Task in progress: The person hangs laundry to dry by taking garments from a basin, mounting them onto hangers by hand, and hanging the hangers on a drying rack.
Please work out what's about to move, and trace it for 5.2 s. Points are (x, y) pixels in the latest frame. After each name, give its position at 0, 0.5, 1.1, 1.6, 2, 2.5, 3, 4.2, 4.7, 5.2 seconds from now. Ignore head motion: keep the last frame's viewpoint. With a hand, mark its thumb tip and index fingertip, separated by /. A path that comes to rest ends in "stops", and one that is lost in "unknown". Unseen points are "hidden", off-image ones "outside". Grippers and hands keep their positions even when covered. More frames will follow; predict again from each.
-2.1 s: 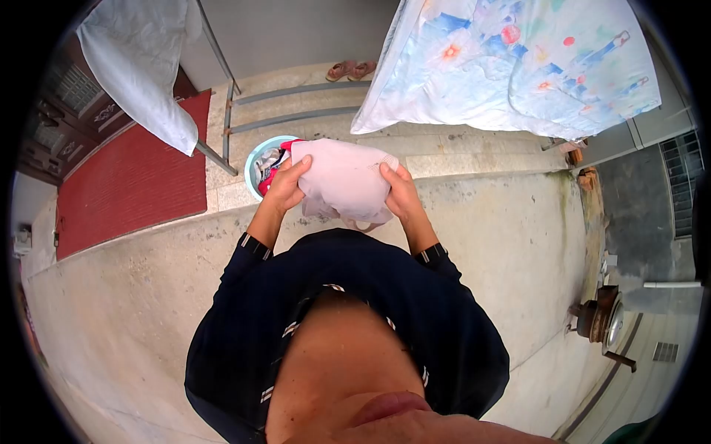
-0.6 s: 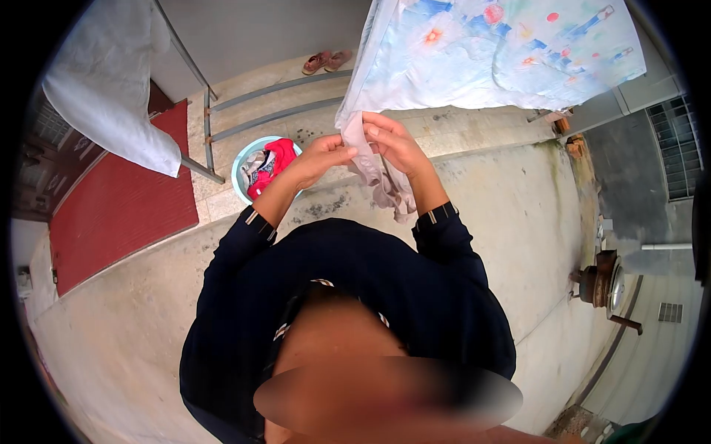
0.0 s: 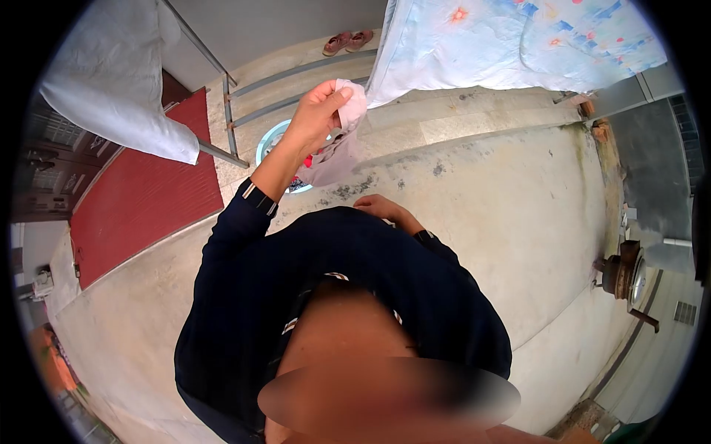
pale pink bra top: (339, 142) (298, 129) (344, 125) (376, 77) (388, 117) (321, 102) (264, 127) (271, 84) (293, 86) (313, 89)
purple hanger: hidden hidden hidden hidden hidden hidden hidden (327, 7) (377, 29) (363, 36)
left hand: (348, 89)/(357, 90) (257, 89)/(264, 87) (241, 95)/(247, 90) (304, 81)/(309, 80) (344, 109)/(350, 103) (317, 94)/(316, 84) (263, 108)/(256, 100) (254, 61)/(249, 50) (280, 67)/(272, 47) (303, 63)/(307, 46)
right hand: (356, 209)/(354, 210) (316, 174)/(314, 167) (405, 84)/(392, 90) (427, 48)/(415, 44) (399, 84)/(390, 81) (334, 86)/(324, 81) unknown

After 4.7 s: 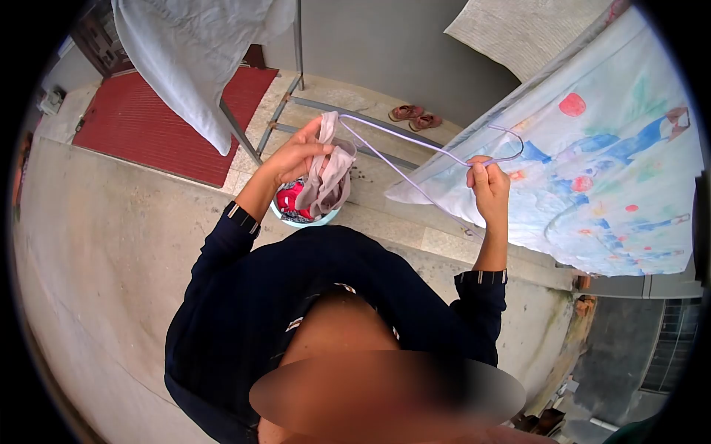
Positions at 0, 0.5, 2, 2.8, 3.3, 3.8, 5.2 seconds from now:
pale pink bra top: (329, 172) (341, 189) (361, 175) (363, 169) (352, 175) (374, 182) (370, 185)
purple hanger: (433, 166) (415, 171) (343, 123) (332, 126) (343, 145) (381, 144) (382, 156)
left hand: (329, 148)/(336, 118) (349, 161)/(365, 140) (316, 99)/(321, 105) (315, 106)/(321, 112) (332, 121)/(336, 127) (341, 133)/(343, 127) (337, 113)/(336, 106)
right hand: (477, 164)/(470, 166) (437, 170)/(442, 177) (440, 174)/(440, 166) (427, 158)/(423, 140) (407, 170)/(417, 154) (426, 164)/(432, 166) (430, 175)/(438, 174)

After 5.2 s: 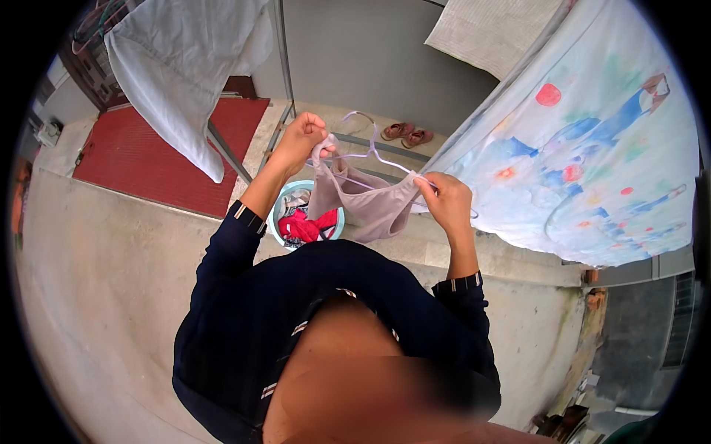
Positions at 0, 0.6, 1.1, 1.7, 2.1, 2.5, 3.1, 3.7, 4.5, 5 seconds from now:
pale pink bra top: (364, 200) (383, 185) (394, 152) (454, 55) (452, 24) (478, 24) (476, 44) stops
purple hanger: (372, 169) (397, 140) (428, 90) outside outside outside outside stops
left hand: (326, 132)/(325, 126) (331, 122)/(334, 120) (354, 68)/(358, 61) unknown
right hand: (419, 181)/(427, 181) (445, 157)/(452, 156) (491, 121)/(492, 115) unknown

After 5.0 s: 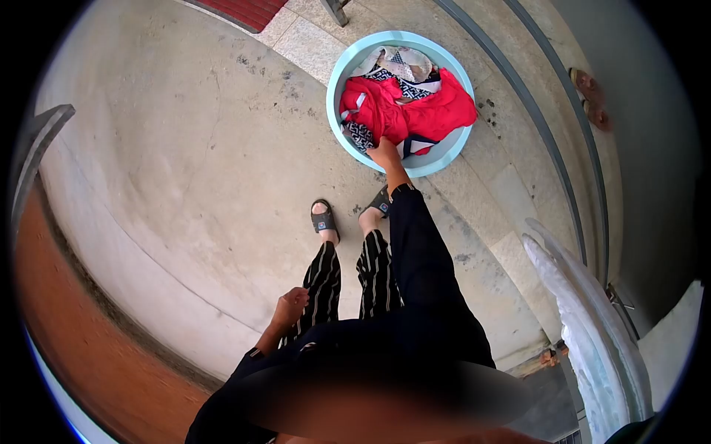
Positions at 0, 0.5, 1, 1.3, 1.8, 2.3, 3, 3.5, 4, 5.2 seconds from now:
red garment with white stripe: (389, 111) (391, 115) (268, 388) outside outside outside hidden hidden hidden hidden
navy and white patterned scarf: (360, 135) (383, 166) outside outside outside outside outside hidden hidden hidden
left hand: (305, 295)/(306, 292) (301, 293)/(303, 287) (276, 372)/(267, 339) outside unknown
right hand: (370, 148)/(378, 143) (405, 152)/(395, 142) outside/(281, 423) outside unknown

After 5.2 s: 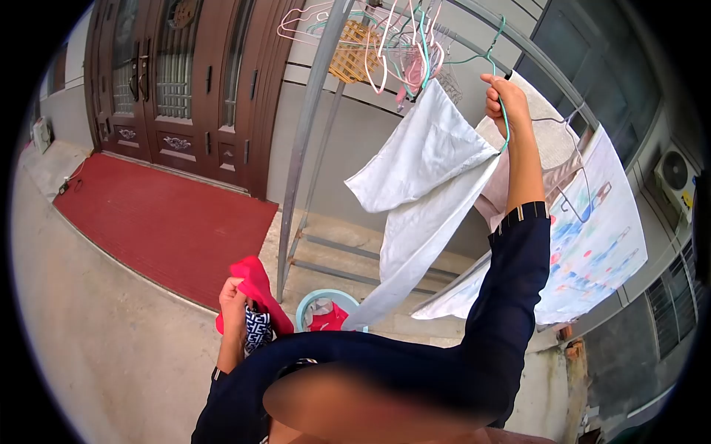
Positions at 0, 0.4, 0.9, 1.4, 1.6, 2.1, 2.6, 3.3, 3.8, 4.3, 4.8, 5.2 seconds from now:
red garment with white stripe: (256, 289) (285, 287) (277, 301) (265, 308) (269, 311) (330, 355) (388, 396) (415, 421) (402, 419) (391, 423) (359, 436) (366, 433)
navy and white patterned scarf: (258, 327) (276, 322) (267, 335) (262, 342) (260, 350) (301, 382) (356, 415) (260, 388) (275, 359) (313, 385) (341, 375) (332, 387)
pale pink wire hanger: (438, 50) (438, 50) (439, 35) (497, 107) (508, 205) (443, 340) (416, 385) (451, 380) (439, 375) (415, 377) (377, 385) (374, 382)
white trousers on a green hanger: (428, 172) (402, 310) stops
left hand: (247, 282)/(247, 283) (277, 279)/(278, 280) (272, 294)/(271, 296) (265, 300)/(264, 300) (264, 304)/(264, 301) (304, 333)/(304, 326) (371, 375)/(372, 367) (240, 383)/(243, 378) (273, 347)/(283, 335) (303, 394)/(306, 366) (363, 377)/(374, 354) (341, 405)/(351, 371)
right hand: (494, 80)/(484, 79) (442, 11)/(440, 26) (424, 18)/(425, 25) (504, 73)/(496, 63) (546, 180)/(537, 160) (457, 340)/(447, 335) (410, 396)/(411, 388) (469, 409)/(467, 407) (449, 404)/(446, 403) (439, 407)/(436, 407) (396, 412)/(392, 413) (399, 405)/(394, 406)

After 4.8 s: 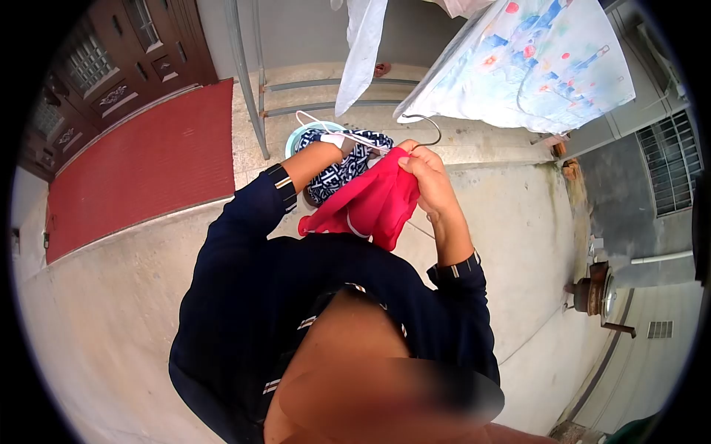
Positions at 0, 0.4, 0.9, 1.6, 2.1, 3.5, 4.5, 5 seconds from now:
red garment with white stripe: (372, 202) (379, 200) (388, 182) (399, 205) (395, 197) (387, 212) (442, 219) (459, 196)
navy and white patterned scarf: (339, 164) (332, 175) (351, 148) (343, 147) (353, 150) (428, 155) (364, 145) (372, 156)
pale pink wire hanger: (372, 144) (370, 146) (383, 139) (388, 82) (355, 96) (334, 59) (403, 73) (415, 65)
left hand: (360, 157)/(364, 133) (348, 190)/(346, 153) (367, 148)/(371, 138) (353, 89)/(355, 98) (320, 103)/(323, 106) (293, 75)/(290, 77) (352, 71)/(350, 78) (363, 45)/(369, 47)
right hand: (401, 160)/(396, 160) (401, 155)/(397, 157) (403, 152)/(395, 134) (437, 160)/(424, 145) (470, 141)/(461, 142) (528, 213)/(518, 188) (482, 155)/(495, 145) (533, 154)/(532, 146)

